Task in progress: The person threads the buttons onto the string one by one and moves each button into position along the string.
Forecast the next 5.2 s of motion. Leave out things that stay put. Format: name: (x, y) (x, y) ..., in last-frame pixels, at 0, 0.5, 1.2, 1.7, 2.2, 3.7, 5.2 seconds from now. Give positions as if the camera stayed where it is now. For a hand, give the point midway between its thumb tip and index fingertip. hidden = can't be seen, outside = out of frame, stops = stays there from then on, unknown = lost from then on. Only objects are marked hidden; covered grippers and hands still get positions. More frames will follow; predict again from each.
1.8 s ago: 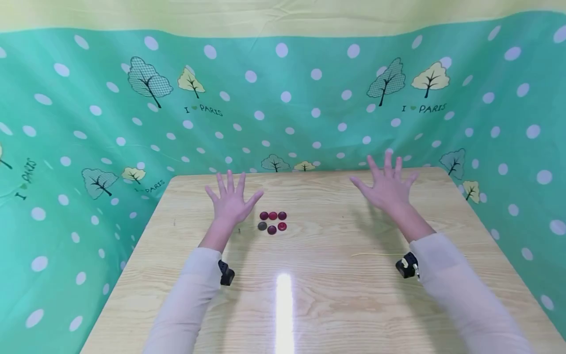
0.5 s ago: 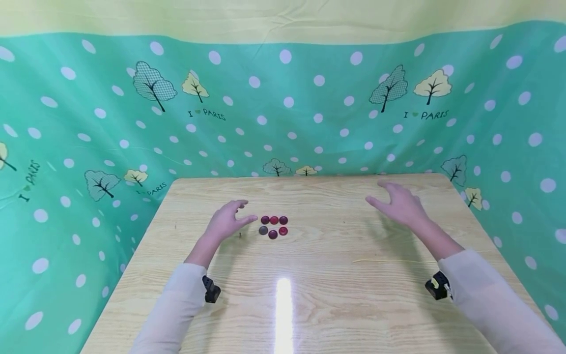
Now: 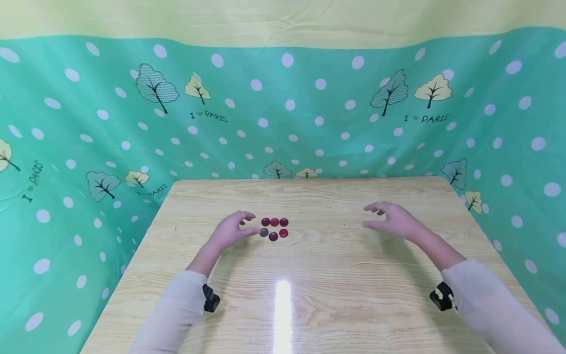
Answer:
left hand: (252, 225) (255, 230) (256, 231) stops
right hand: (363, 217) (357, 246) (353, 265) (353, 267) (353, 266) (347, 259) (343, 251)

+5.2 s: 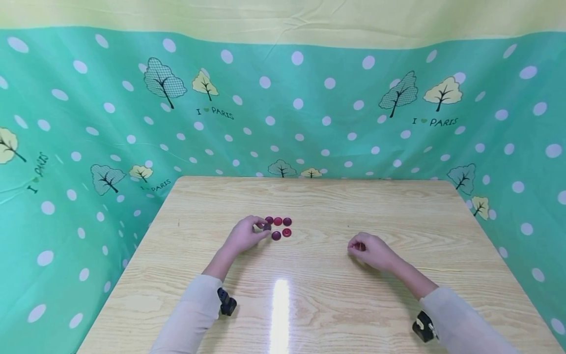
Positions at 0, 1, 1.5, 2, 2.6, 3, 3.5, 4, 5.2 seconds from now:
dark gray button: (267, 227) (277, 230) (280, 231) (285, 231) (289, 232) (293, 233) (297, 233) (301, 234) (309, 237)
thin yellow string: (409, 265) (406, 263) (404, 263) (402, 263) (402, 263) (402, 263) (400, 263) (399, 262) (392, 260)
left hand: (264, 230) (277, 233) (278, 234) (282, 236) (287, 236) (291, 234) (294, 235) (298, 236) (305, 237)
right hand: (347, 252) (343, 248) (341, 246) (339, 246) (336, 246) (335, 245) (334, 244) (332, 242) (327, 241)

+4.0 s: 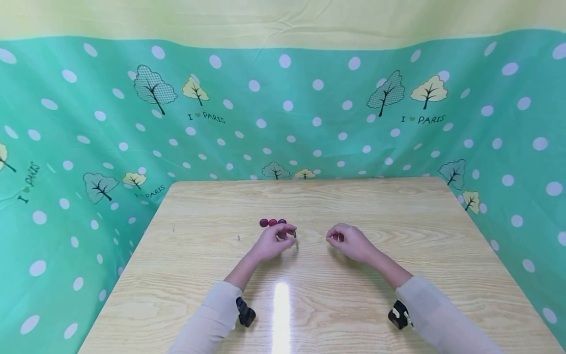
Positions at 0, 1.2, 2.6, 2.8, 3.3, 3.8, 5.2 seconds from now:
dark gray button: (294, 234) (302, 237) stops
thin yellow string: (391, 259) (384, 257) (371, 255) stops
left hand: (292, 236) (299, 238) (303, 238) stops
right hand: (325, 242) (320, 241) (309, 241) stops

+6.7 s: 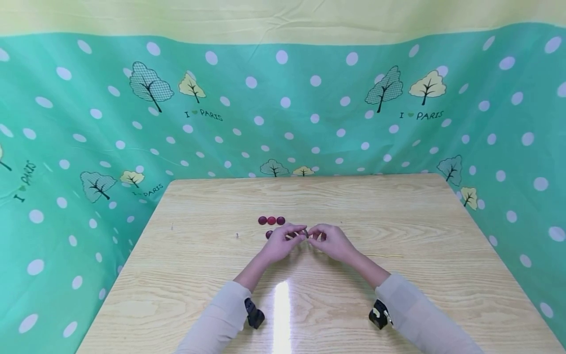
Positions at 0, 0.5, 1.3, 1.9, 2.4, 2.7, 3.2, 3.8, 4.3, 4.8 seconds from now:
dark gray button: (305, 234) (305, 234) (306, 234) (307, 235) (311, 237) (314, 237) (317, 237) (321, 239) (325, 240) (328, 240)
thin yellow string: (365, 253) (365, 253) (364, 252) (364, 251) (363, 250) (363, 250) (361, 249) (358, 249) (356, 248) (354, 248)
left hand: (302, 233) (302, 233) (303, 234) (300, 236) (299, 240) (298, 240) (296, 241) stops
right hand: (305, 240) (304, 240) (303, 237) (304, 238) (307, 240) (310, 241) (313, 241) (317, 243) (321, 244) (324, 244)

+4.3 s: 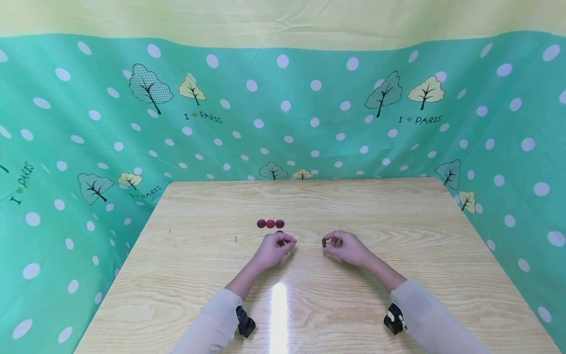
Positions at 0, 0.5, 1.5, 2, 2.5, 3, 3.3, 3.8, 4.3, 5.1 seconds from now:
dark gray button: (325, 243) (328, 243) (333, 243) stops
right hand: (320, 247) (324, 247) (330, 247) (333, 247) stops

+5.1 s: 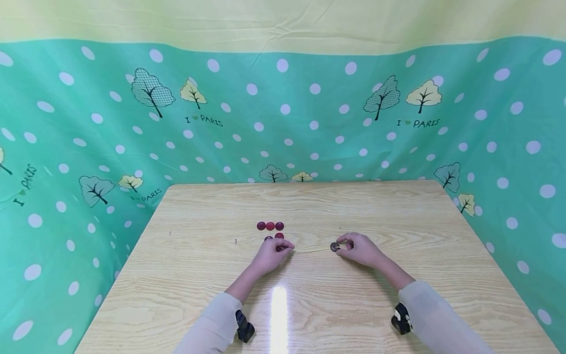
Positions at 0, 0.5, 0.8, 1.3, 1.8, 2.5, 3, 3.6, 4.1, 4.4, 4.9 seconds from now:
left hand: (290, 251) (290, 251) (290, 251) (289, 250) (291, 247) (294, 245) (295, 245) (295, 244) (294, 245) (289, 244) (280, 243)
right hand: (335, 250) (334, 247) (332, 242) (321, 241) (308, 243) (296, 246) stops

